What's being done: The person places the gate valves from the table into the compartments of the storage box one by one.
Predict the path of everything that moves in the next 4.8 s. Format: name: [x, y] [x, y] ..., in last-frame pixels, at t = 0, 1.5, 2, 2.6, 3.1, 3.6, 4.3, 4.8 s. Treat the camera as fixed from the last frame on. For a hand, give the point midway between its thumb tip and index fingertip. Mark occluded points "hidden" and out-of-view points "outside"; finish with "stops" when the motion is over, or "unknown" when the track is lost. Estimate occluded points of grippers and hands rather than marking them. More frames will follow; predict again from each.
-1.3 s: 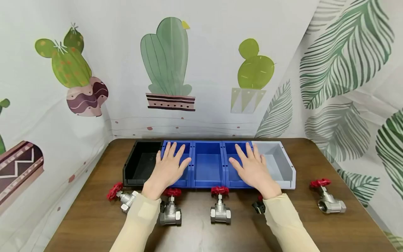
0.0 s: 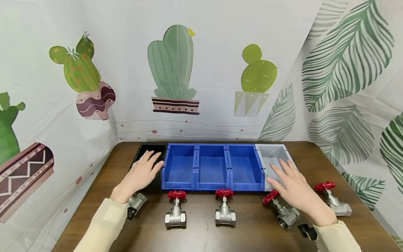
steel gate valve with red handwheel: [333, 201] [333, 201] [333, 201] [333, 201] [329, 200] [329, 200] [328, 180] [317, 165]
left hand: [162, 158] [138, 157] stops
right hand: [271, 172] [332, 178] [332, 181] [333, 187] [331, 188] [331, 188] [328, 168] [317, 154]

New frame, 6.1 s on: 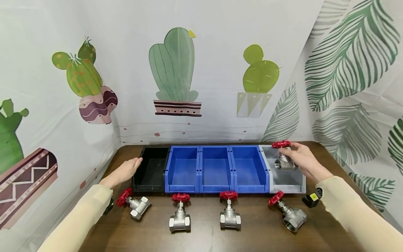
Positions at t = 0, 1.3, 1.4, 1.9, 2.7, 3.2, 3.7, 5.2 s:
steel gate valve with red handwheel: [283, 157] [277, 168] [277, 168] [276, 168] stops
right hand: [284, 146] [280, 157] [279, 158] [277, 159] [277, 158] [278, 159] [277, 157] [283, 174]

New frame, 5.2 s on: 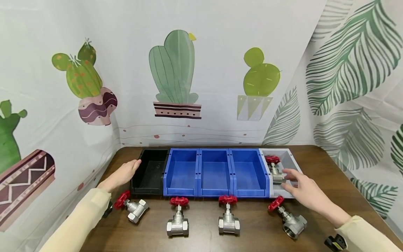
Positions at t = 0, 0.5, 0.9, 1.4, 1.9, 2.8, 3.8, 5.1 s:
steel gate valve with red handwheel: [288, 218] [288, 218] [288, 218] [288, 218] [287, 218] [283, 212] [264, 183] [245, 171]
right hand: [283, 178] [282, 194] [282, 203] [279, 209] [280, 212] [275, 204] [258, 177] [243, 163]

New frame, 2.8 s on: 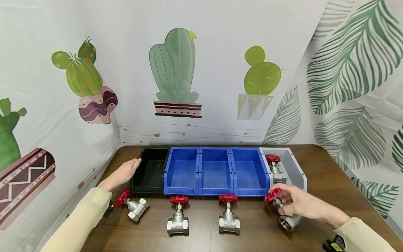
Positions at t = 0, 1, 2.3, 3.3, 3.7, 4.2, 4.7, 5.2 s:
steel gate valve with red handwheel: [283, 211] [264, 182] [246, 170] stops
right hand: [276, 203] [258, 176] [243, 162] [242, 164] [243, 164] stops

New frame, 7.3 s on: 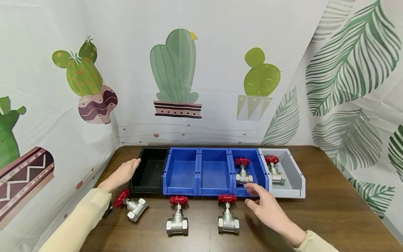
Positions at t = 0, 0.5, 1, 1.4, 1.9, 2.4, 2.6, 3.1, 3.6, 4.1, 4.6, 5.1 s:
steel gate valve with red handwheel: [228, 216] [228, 216] [228, 216] [228, 216] [228, 216] [228, 216] [228, 216] [228, 216] [228, 216] [226, 208] [222, 197] [217, 183]
right hand: [246, 194] [243, 200] [236, 201] [235, 202] [234, 202] [229, 204] [225, 206] [224, 208] [224, 208] [223, 199] [219, 188] [215, 176]

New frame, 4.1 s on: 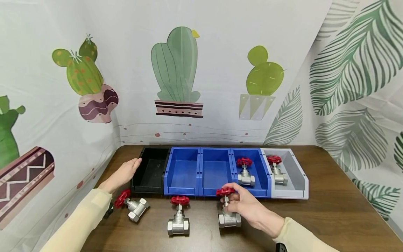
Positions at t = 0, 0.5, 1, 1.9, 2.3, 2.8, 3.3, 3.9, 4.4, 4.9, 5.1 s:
steel gate valve with red handwheel: [228, 209] [223, 197] [219, 183] [214, 170] [214, 169] [213, 171] stops
right hand: [224, 200] [221, 189] [216, 176] [213, 163] [213, 161] [213, 163] [215, 163] [215, 161] [214, 160] [218, 157] [220, 156]

